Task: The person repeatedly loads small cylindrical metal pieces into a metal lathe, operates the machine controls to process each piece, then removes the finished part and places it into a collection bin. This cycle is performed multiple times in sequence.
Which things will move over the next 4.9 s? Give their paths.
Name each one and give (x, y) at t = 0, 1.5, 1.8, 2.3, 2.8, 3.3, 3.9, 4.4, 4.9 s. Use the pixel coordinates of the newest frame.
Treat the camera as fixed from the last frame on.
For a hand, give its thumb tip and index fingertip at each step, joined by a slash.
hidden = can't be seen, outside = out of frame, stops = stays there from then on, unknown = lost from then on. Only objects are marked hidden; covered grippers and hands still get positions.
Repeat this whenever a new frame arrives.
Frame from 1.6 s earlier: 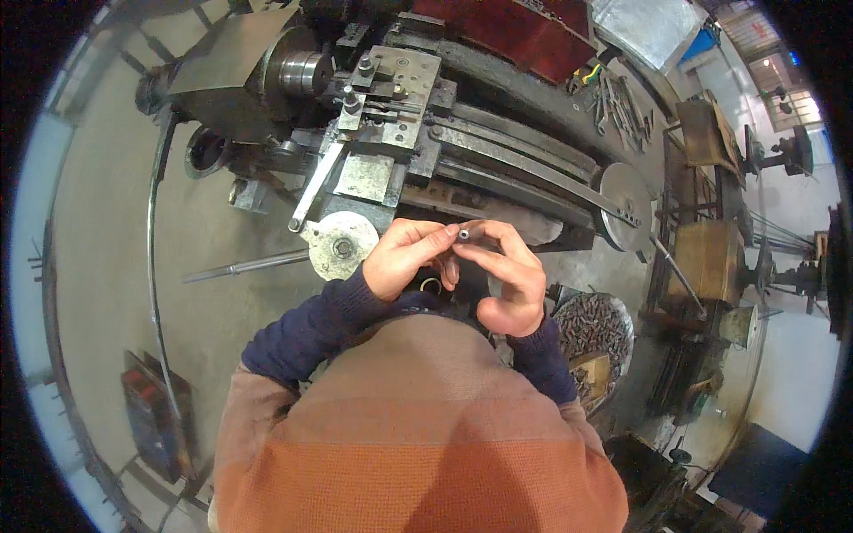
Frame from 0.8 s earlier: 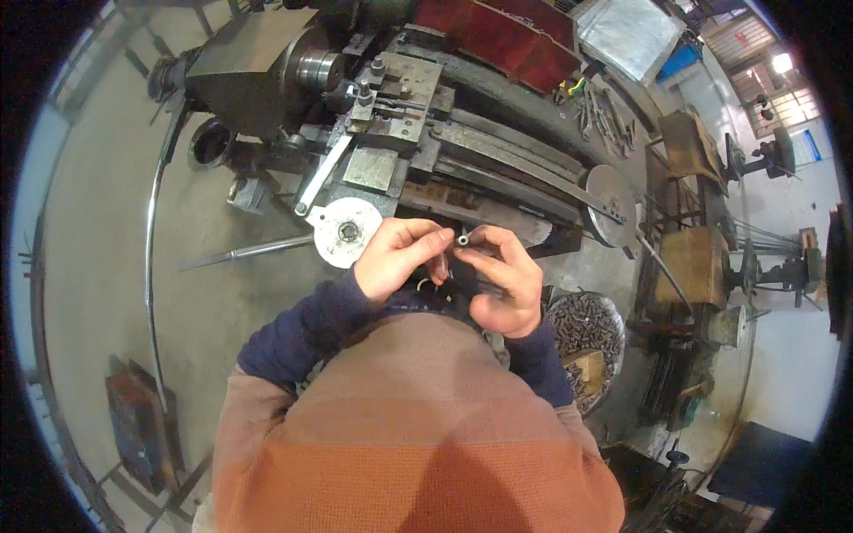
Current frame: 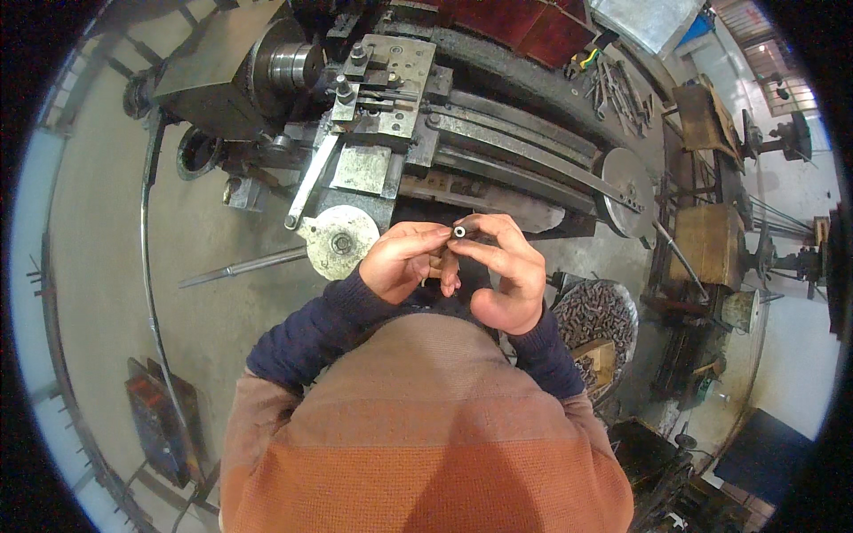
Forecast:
small hollow metal cylinder: (458, 232) (458, 224) (452, 219) (450, 219) (444, 216) (398, 201) (331, 75) (327, 74) (342, 71)
long steel collet lever: (144, 233) (144, 233) (144, 233) (144, 233) (144, 233) (144, 233) (151, 232) (153, 227) (119, 225)
left hand: (441, 228)/(457, 249) (438, 222)/(453, 243) (434, 219)/(448, 241) (430, 219)/(441, 240) (426, 218)/(440, 236) (388, 209)/(388, 215) (165, 302)/(154, 299) (168, 293)/(161, 299) (111, 280)/(108, 275)
right hand: (478, 281)/(461, 240) (472, 281)/(457, 237) (466, 275)/(450, 232) (468, 273)/(447, 231) (467, 270)/(445, 231) (432, 246)/(404, 219) (343, 73)/(339, 67) (340, 74)/(330, 70) (343, 70)/(342, 65)

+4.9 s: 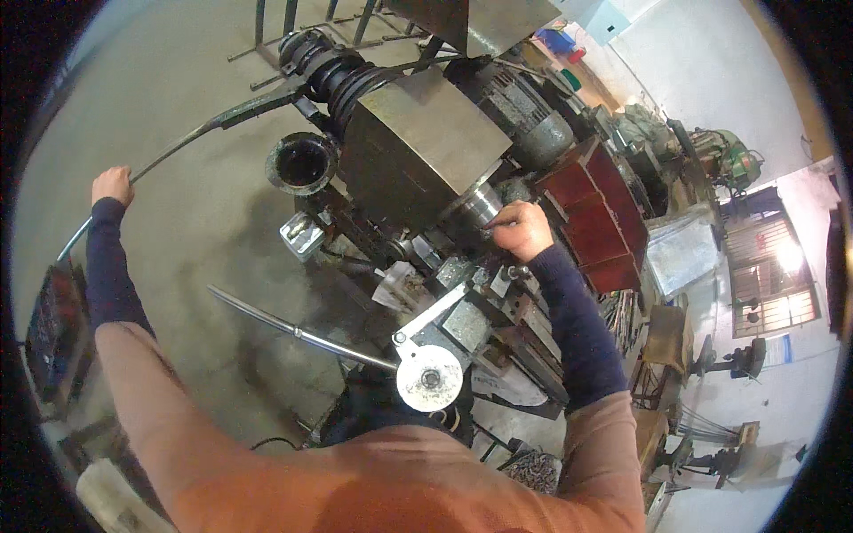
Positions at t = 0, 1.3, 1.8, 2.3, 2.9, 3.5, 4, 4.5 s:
long steel collet lever: (173, 149) (187, 176) stops
steel feed lever with gray disc: hidden (614, 435) (593, 451) (578, 455) (583, 454) (606, 448) (612, 463) (612, 463)
lathe carriage with tool blocks: (513, 293) (477, 252) (497, 261) (489, 258) (483, 249) (497, 258) (518, 272) (518, 272)
left hand: (121, 188)/(122, 180) (214, 252)/(210, 240) (195, 278)/(198, 277) (191, 268)/(190, 263) (195, 263)/(196, 257) (219, 238)/(216, 230) (291, 226)/(285, 223) (286, 232)/(283, 219)
right hand: (496, 231)/(491, 220) (600, 433)/(609, 426) (583, 459)/(589, 461) (560, 473)/(564, 473) (564, 464)/(577, 461) (593, 442)/(606, 436) (566, 461)/(575, 458) (622, 361)/(629, 341)

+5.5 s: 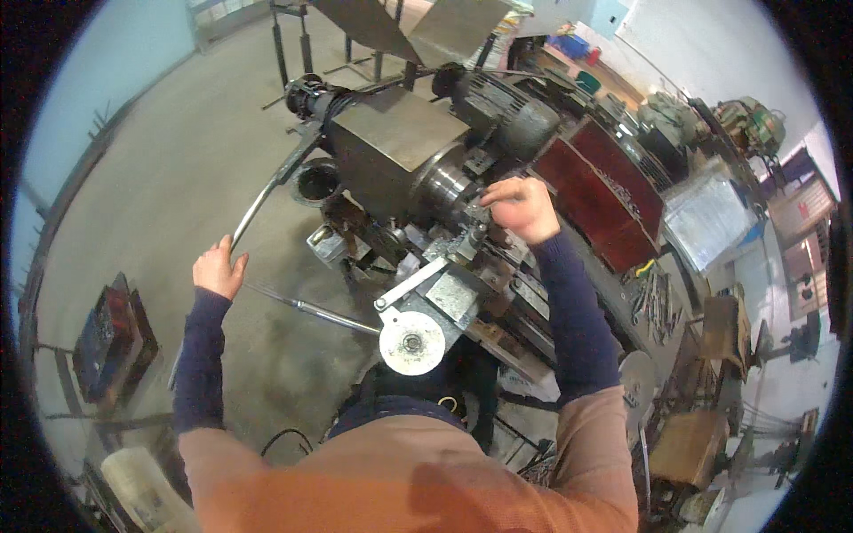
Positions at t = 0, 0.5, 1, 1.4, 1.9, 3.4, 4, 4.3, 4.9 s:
small hollow metal cylinder: (476, 203) (472, 276) (425, 179) (399, 129) hidden hidden (404, 137) stops
small hollow metal cylinder: hidden hidden hidden hidden hidden hidden (535, 360) (533, 353) (504, 336)
long steel collet lever: (256, 207) (232, 238) stops
left hand: (247, 251)/(234, 250) (467, 291)/(482, 271) (420, 170)/(420, 155) (398, 137)/(396, 122) (315, 233)/(326, 214) (356, 245)/(370, 225) (523, 351)/(520, 355) (523, 343)/(518, 366) (496, 330)/(495, 346)
right hand: (495, 216)/(485, 203) (506, 322)/(477, 295) (518, 324)/(504, 293) (573, 359)/(560, 334) (607, 444)/(610, 426) (563, 498)/(578, 481) (533, 428)/(526, 369) (528, 417)/(524, 360) (507, 385)/(507, 346)

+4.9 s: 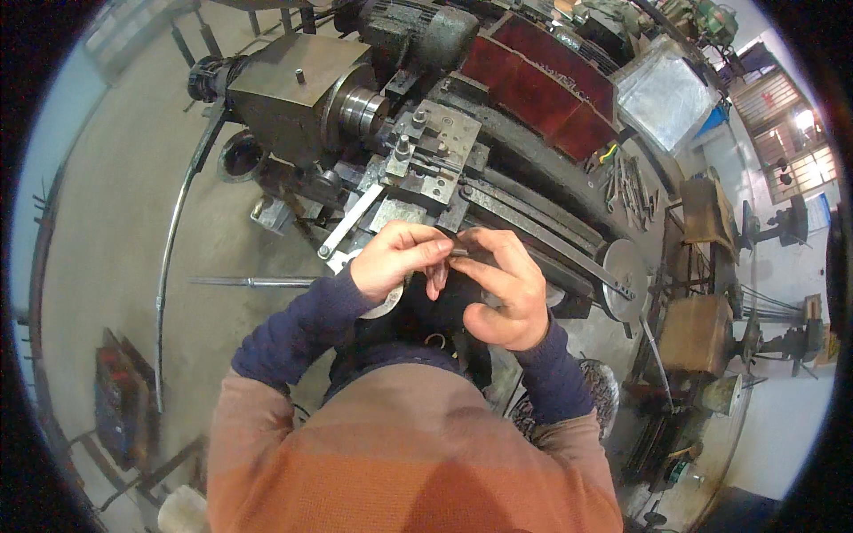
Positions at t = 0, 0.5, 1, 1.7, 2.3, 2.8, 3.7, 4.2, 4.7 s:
small hollow metal cylinder: (457, 251) (443, 249) (456, 246) (437, 240) (376, 205) (377, 203) (400, 221) (397, 170) (396, 130)
left hand: (446, 245)/(453, 264) (424, 245)/(446, 262) (433, 239)/(439, 260) (431, 238)/(427, 255) (367, 204)/(367, 221) (367, 213)/(371, 212) (390, 236)/(398, 222) (374, 235)/(379, 223) (241, 194)/(242, 163)
right hand: (477, 304)/(462, 260) (462, 306)/(445, 260) (468, 300)/(456, 257) (456, 288)/(440, 250) (412, 242)/(382, 218) (418, 237)/(389, 215) (435, 255)/(411, 239) (415, 241)/(396, 230) (411, 145)/(404, 137)

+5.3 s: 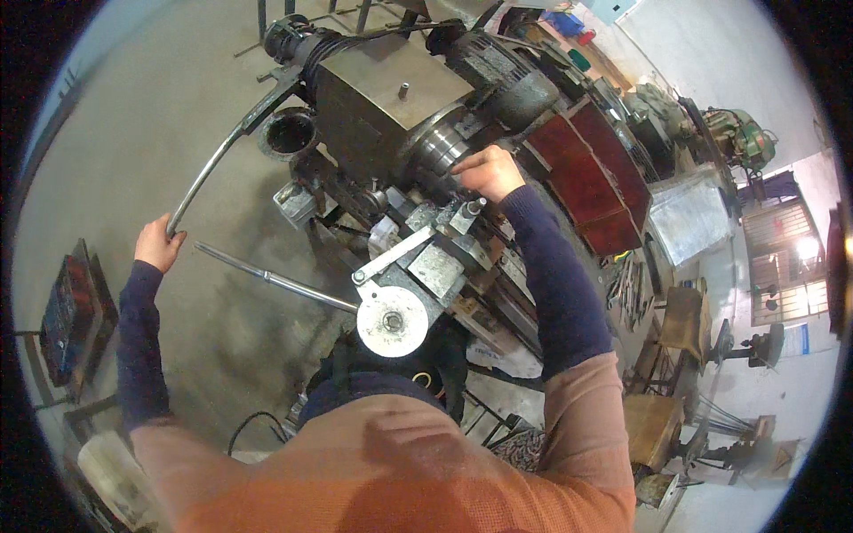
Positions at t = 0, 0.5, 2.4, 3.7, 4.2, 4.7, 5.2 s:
long steel collet lever: (208, 169) (171, 131) (192, 135) stops
lathe carriage with tool blocks: (480, 237) (480, 237) (489, 212) (491, 212) (489, 214) (488, 213) (483, 218)
left hand: (180, 234)/(169, 229) (126, 168)/(130, 159) (187, 244)/(188, 244) (196, 233)/(198, 227) (194, 236)/(196, 229) (196, 232)/(198, 226) (191, 243)/(192, 237)
right hand: (466, 180)/(463, 174) (468, 180)/(464, 176) (570, 465)/(575, 468) (562, 467)/(569, 472) stops

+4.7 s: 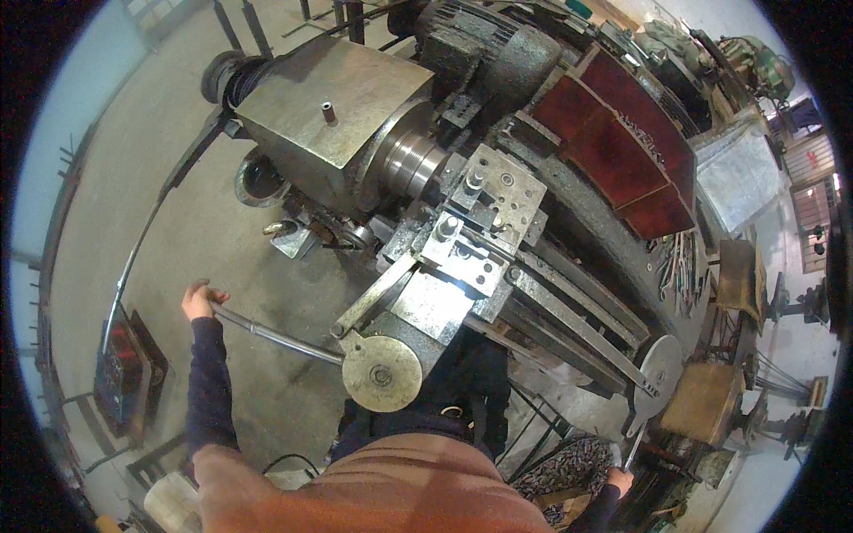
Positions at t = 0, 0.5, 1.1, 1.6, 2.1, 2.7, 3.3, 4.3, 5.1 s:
small hollow metal cylinder: hidden hidden hidden hidden hidden hidden (430, 175) (434, 331) (440, 359)
long steel collet lever: (152, 216) (152, 216) (152, 216) (152, 216) (152, 216) (152, 216) (152, 202) (149, 298) (149, 298)
steel feed lever with gray disc: (633, 450) (632, 452) (630, 450) (638, 444) (669, 436) (669, 452) stops
lathe carriage with tool blocks: (486, 217) (485, 222) (483, 219) (465, 217) (490, 226) (478, 249) stops
left hand: (202, 286)/(204, 279) (199, 298)/(201, 290) (201, 289)/(202, 281) (195, 296)/(198, 293) (231, 246)/(228, 236) (295, 237)/(286, 228) (147, 206)/(143, 204) (426, 332)/(425, 329) (422, 350)/(438, 371)
right hand: (615, 471)/(623, 474) (615, 471)/(621, 474) (612, 470)/(618, 474) (624, 451)/(635, 449) (656, 426)/(669, 423) (640, 435)/(650, 427) (455, 188)/(446, 170) (452, 387)/(451, 371) (462, 404)/(439, 380)

